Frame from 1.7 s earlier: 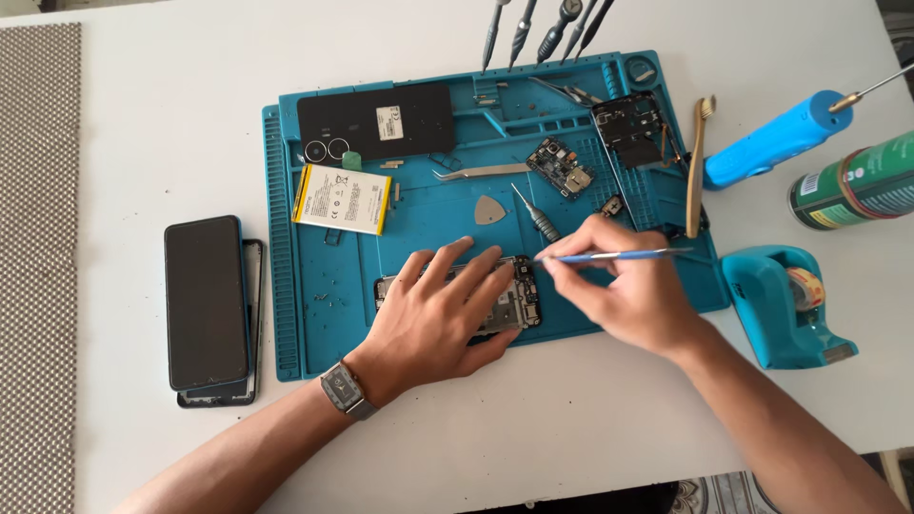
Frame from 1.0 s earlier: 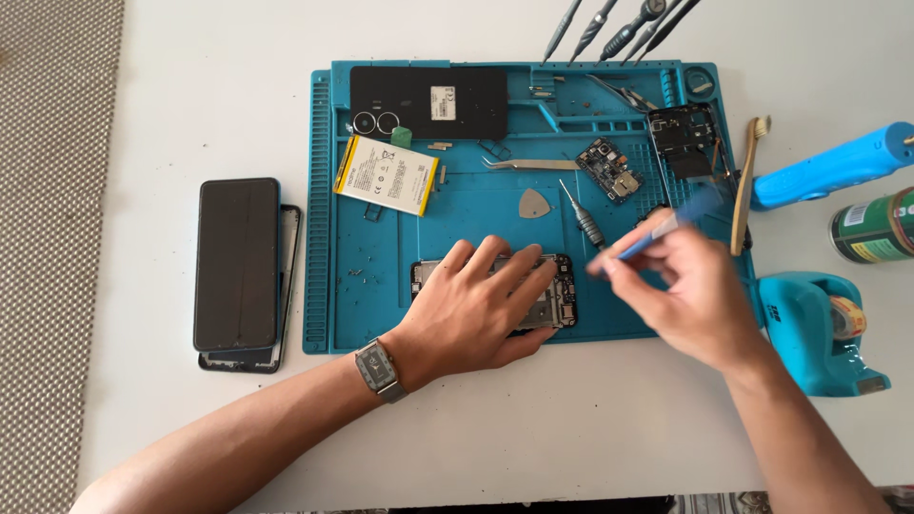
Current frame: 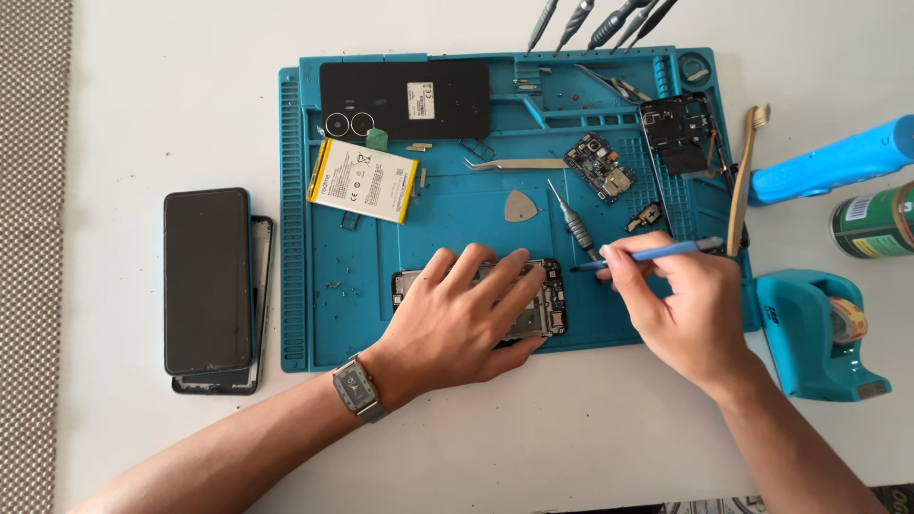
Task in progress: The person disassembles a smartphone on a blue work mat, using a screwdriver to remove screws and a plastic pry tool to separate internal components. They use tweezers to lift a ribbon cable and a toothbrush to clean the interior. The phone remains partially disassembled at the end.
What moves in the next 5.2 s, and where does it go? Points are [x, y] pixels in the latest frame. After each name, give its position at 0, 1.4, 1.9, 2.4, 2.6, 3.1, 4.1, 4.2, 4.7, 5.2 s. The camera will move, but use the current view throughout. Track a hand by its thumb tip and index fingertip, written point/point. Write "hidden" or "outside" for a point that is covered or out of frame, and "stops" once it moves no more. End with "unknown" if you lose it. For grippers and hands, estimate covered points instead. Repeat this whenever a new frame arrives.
blue pry tool: [648, 254] [638, 244] [643, 217] [638, 236] [650, 249] [650, 239] [643, 238] [639, 240] [658, 244] [657, 232]
right hand: [610, 254]/[610, 250] [598, 252]/[592, 244] [618, 226]/[602, 232] [603, 247]/[598, 237] [617, 255]/[612, 253] [627, 247]/[610, 251] [644, 231]/[621, 244] [643, 231]/[622, 243] [650, 241]/[627, 244] [671, 223]/[641, 230]

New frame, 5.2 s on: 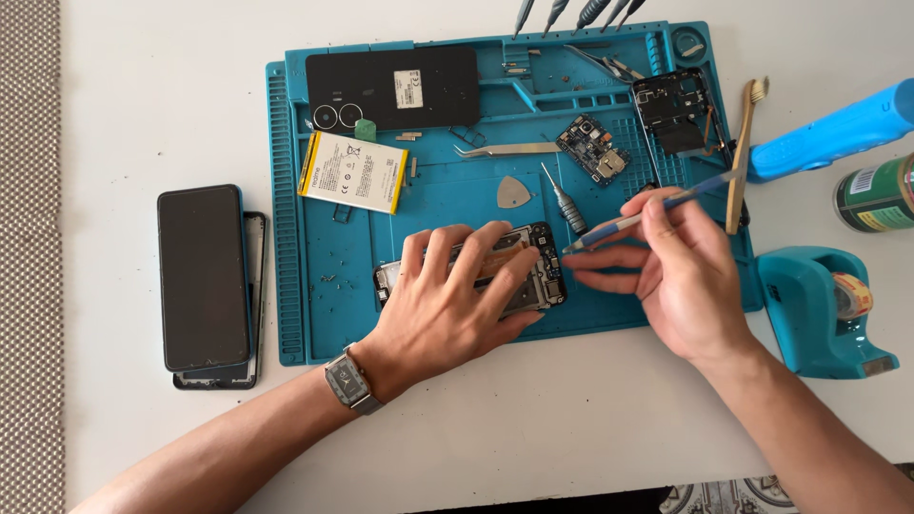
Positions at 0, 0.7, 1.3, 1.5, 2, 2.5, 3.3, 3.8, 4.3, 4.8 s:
blue pry tool: [647, 213] [647, 266] [588, 318] [600, 298] [696, 252] [637, 270] [639, 249] [642, 242] [613, 242] [593, 230]
opened phone chassis: [468, 280] [467, 282] [466, 280] [464, 282] [466, 282] [470, 284] [477, 291] [487, 291] [491, 295] [494, 299]
left hand: [533, 321]/[531, 251] [532, 319]/[534, 256] [530, 316]/[532, 254] [530, 315]/[531, 253] [530, 321]/[533, 259] [536, 325]/[533, 259] [530, 344]/[540, 276] [534, 348]/[550, 291] [532, 359]/[551, 302] [521, 366]/[555, 311]
right hand: [660, 203]/[631, 212] [609, 258]/[600, 239] [575, 290]/[556, 282] [587, 281]/[566, 264] [654, 243]/[644, 217] [593, 265]/[592, 246] [598, 265]/[591, 249] [603, 271]/[592, 255] [584, 271]/[581, 265] [579, 257]/[575, 262]

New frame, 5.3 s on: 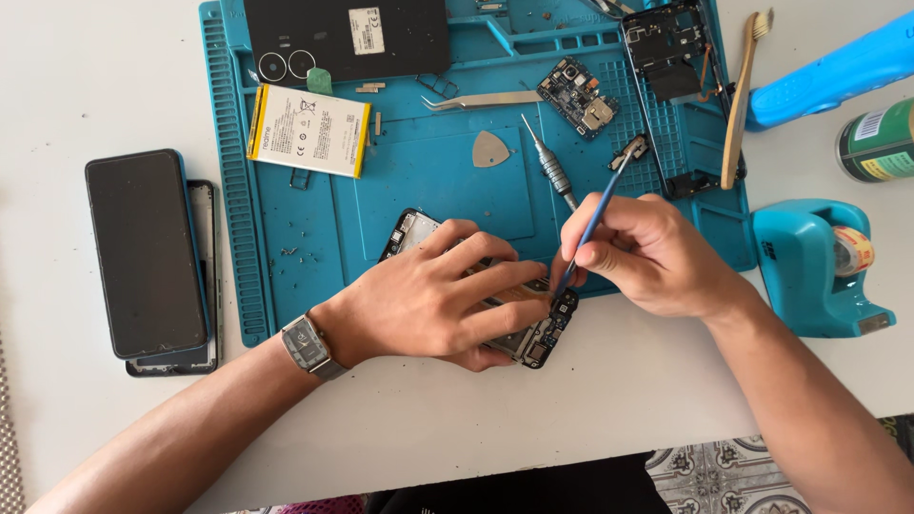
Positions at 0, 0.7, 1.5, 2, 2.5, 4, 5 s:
blue pry tool: [594, 220] [584, 241] [530, 217] [528, 209] [529, 208] [533, 238] [520, 215]
left hand: [506, 366]/[539, 302] [499, 367]/[531, 307] [500, 361]/[504, 311] [494, 368]/[508, 321] stops
right hand: [575, 258]/[576, 259] [562, 275]/[566, 271] [520, 251]/[537, 245] [515, 236]/[545, 244] [517, 233]/[545, 248] [528, 272]/[547, 265] [510, 234]/[534, 243]

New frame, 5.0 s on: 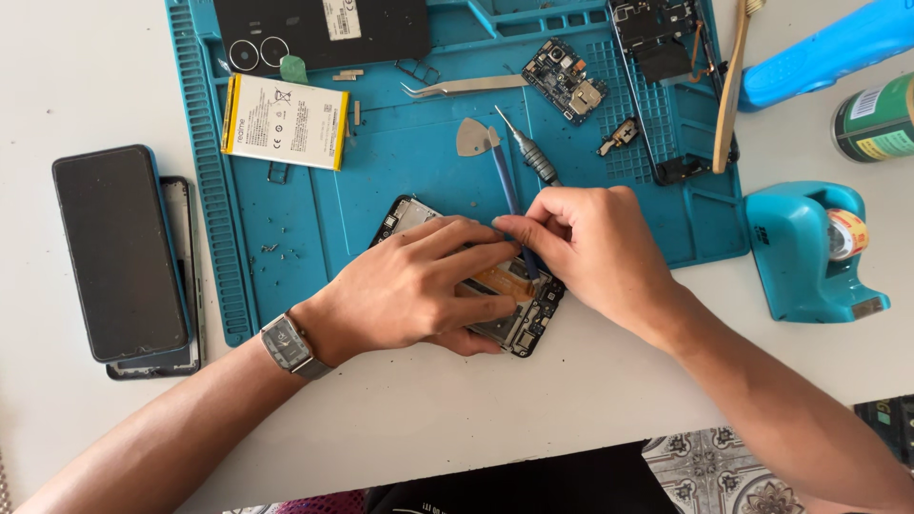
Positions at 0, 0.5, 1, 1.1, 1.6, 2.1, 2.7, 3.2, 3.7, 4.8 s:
blue pry tool: [513, 203] [521, 201] [587, 133] [559, 156] [521, 240] [509, 237] [671, 161] [655, 232] [650, 265] [638, 270]
opened phone chassis: [467, 276] [469, 275] [463, 268] [455, 259] [450, 255] [450, 256] [448, 253] [438, 253] stops
left hand: [490, 357]/[505, 308] [485, 358]/[514, 301] [499, 349]/[536, 264] [508, 320]/[522, 237] [510, 308]/[511, 245] [508, 310]/[501, 247] [511, 307]/[513, 229] [508, 285]/[501, 215] [514, 304]/[510, 224] [508, 304]/[510, 226]
right hand: [502, 223]/[527, 231] [519, 234]/[537, 244] [585, 186]/[576, 191] [590, 197]/[582, 198] [540, 262]/[550, 241] [533, 260]/[548, 244] [644, 217]/[620, 213] [582, 239]/[569, 227] [594, 245]/[587, 223] [583, 260]/[566, 245]

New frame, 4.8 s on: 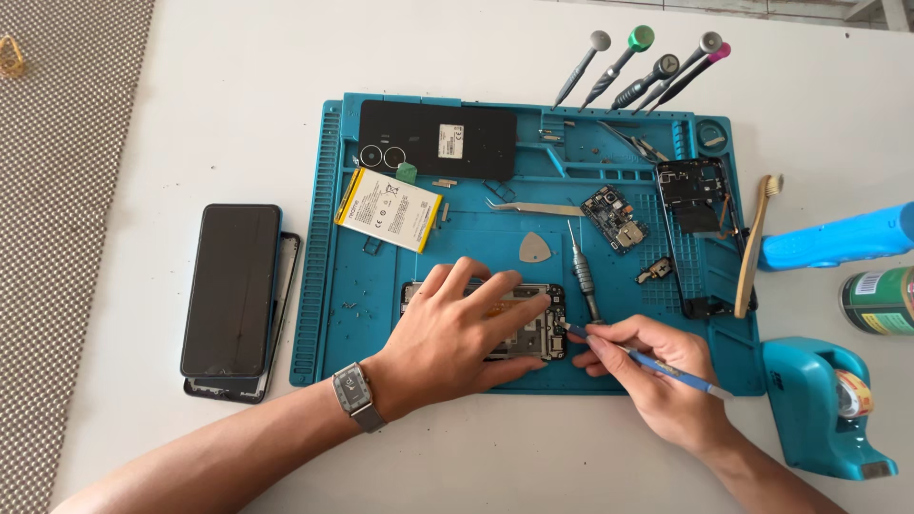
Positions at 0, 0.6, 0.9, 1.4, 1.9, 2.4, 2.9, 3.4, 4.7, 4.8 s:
blue pry tool: [647, 361] [649, 360] [651, 355] [653, 355] [597, 318] [578, 306] [574, 300] [571, 305] [587, 283] [590, 280]
right hand: [599, 346]/[585, 333] [599, 343]/[586, 336] [601, 339]/[586, 336] [599, 346]/[594, 333] [569, 320]/[576, 312] [552, 317]/[566, 309] [552, 314]/[568, 301] [556, 314]/[554, 297] [568, 308]/[578, 305] [570, 306]/[577, 307]

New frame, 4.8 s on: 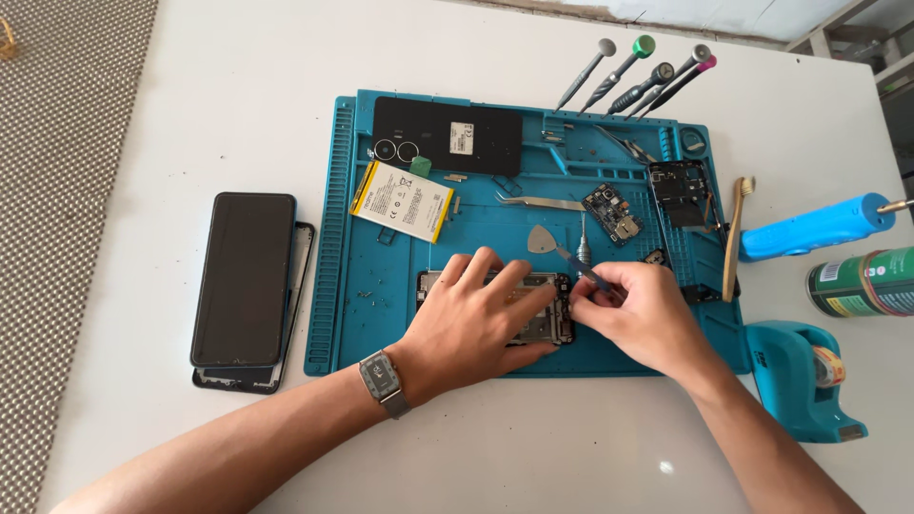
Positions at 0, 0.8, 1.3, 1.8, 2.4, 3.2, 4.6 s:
blue pry tool: [591, 276] [575, 287] [575, 281] [583, 289] [575, 307] [567, 287] [553, 300]
left hand: [550, 354]/[548, 293] [548, 353]/[544, 293] [548, 353]/[544, 293] [547, 353]/[544, 292] [549, 355]/[544, 291] [547, 354]/[543, 296] [547, 352]/[530, 303]
right hand: [574, 300]/[579, 301] [564, 306]/[575, 310] [566, 306]/[572, 308] [574, 320]/[576, 309] [572, 325]/[572, 307] [562, 320]/[571, 301] [570, 315]/[588, 311]

